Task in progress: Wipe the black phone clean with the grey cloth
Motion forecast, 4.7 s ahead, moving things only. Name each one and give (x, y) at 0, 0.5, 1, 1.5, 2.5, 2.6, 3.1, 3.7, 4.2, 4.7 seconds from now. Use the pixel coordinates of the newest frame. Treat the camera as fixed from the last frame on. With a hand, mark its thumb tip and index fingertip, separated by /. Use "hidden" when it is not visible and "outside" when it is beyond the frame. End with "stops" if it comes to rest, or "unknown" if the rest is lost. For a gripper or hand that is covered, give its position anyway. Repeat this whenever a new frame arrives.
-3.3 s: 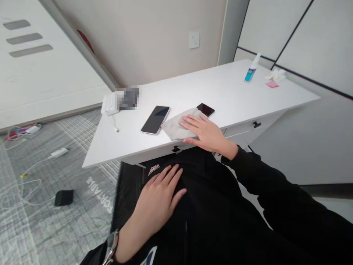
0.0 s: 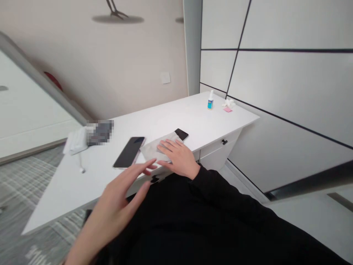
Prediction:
grey cloth: (160, 149) (160, 152) (167, 146) (157, 154) (168, 145) (158, 153) (161, 152) (173, 149) (169, 154) (161, 157)
black phone: (179, 135) (179, 135) (165, 158) (175, 142) (167, 160) (176, 141) (179, 140) (166, 156) (175, 148) (178, 141)
right hand: (156, 163)/(157, 147) (165, 156)/(161, 150) (167, 157)/(165, 145) (159, 167)/(157, 148) (165, 159)/(166, 141) (162, 172)/(159, 150) (162, 169)/(160, 149) (172, 161)/(170, 144) (174, 166)/(169, 149) (161, 183)/(158, 159)

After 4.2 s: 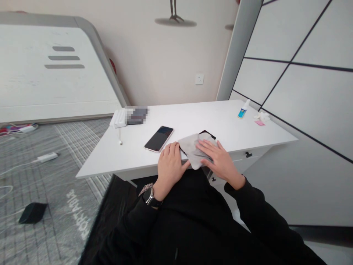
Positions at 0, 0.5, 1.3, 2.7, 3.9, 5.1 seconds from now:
grey cloth: (195, 148) (189, 149) (202, 145) (187, 150) stops
black phone: (197, 145) (202, 140) (188, 148) (200, 140) stops
right hand: (198, 160)/(195, 144) (185, 171)/(185, 150) (202, 153)/(200, 139) (184, 169)/(182, 147) (185, 167)/(185, 145) (186, 173)/(183, 150)

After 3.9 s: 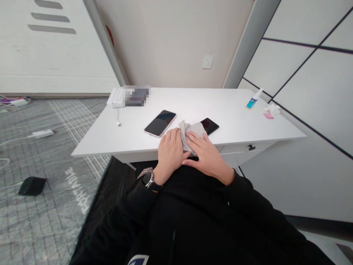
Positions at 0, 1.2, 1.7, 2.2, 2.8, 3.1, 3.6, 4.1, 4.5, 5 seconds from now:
grey cloth: (190, 135) (189, 137) (201, 130) (190, 132) (198, 129) (190, 134) (194, 131) (197, 130) (199, 130) (191, 137)
black phone: (205, 128) (204, 128) (191, 141) (208, 127) (193, 142) (205, 129) (213, 127) (191, 140) (189, 139) (206, 129)
right hand: (186, 154)/(188, 133) (187, 161)/(185, 137) (196, 146)/(199, 126) (186, 149)/(188, 128) (194, 139)/(196, 125) (185, 151)/(185, 131) (192, 144)/(192, 128) (192, 144)/(193, 128) (195, 141)/(197, 127) (186, 156)/(185, 135)

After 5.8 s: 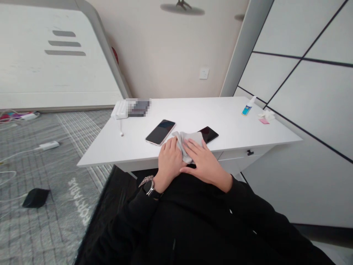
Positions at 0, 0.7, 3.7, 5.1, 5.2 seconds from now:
grey cloth: (188, 144) (204, 137) (194, 128) (180, 141) (186, 131)
black phone: (204, 136) (192, 144) (183, 141) (192, 131) (186, 138)
left hand: (189, 153)/(181, 144) (193, 153)/(183, 140) (178, 146)/(181, 147) (178, 147)/(180, 146) (180, 145)/(182, 143)
right hand: (183, 163)/(185, 142) (202, 148)/(204, 132) (183, 149)/(184, 126) (175, 156)/(173, 136) (183, 142)/(183, 126)

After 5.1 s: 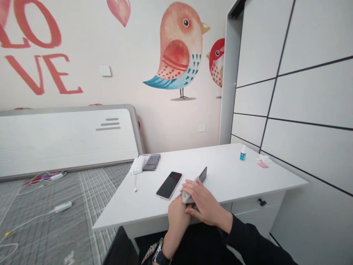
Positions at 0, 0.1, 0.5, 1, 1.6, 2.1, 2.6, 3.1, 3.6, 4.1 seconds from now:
grey cloth: (189, 193) (193, 182) (199, 178) (203, 174) (193, 187) (199, 177) (202, 176) (190, 190) (196, 181) (201, 173)
black phone: (199, 181) (194, 188) (195, 188) (196, 187) (201, 177) (195, 187) (195, 190) (199, 178) (193, 191) (196, 186)
right hand: (186, 210)/(183, 187) (191, 194)/(191, 177) (192, 197)/(193, 177) (191, 196)/(193, 175) (190, 209)/(188, 181) (192, 197)/(192, 173) (192, 202)/(192, 177) (189, 210)/(187, 181) (193, 203)/(191, 177) (192, 191)/(194, 171)

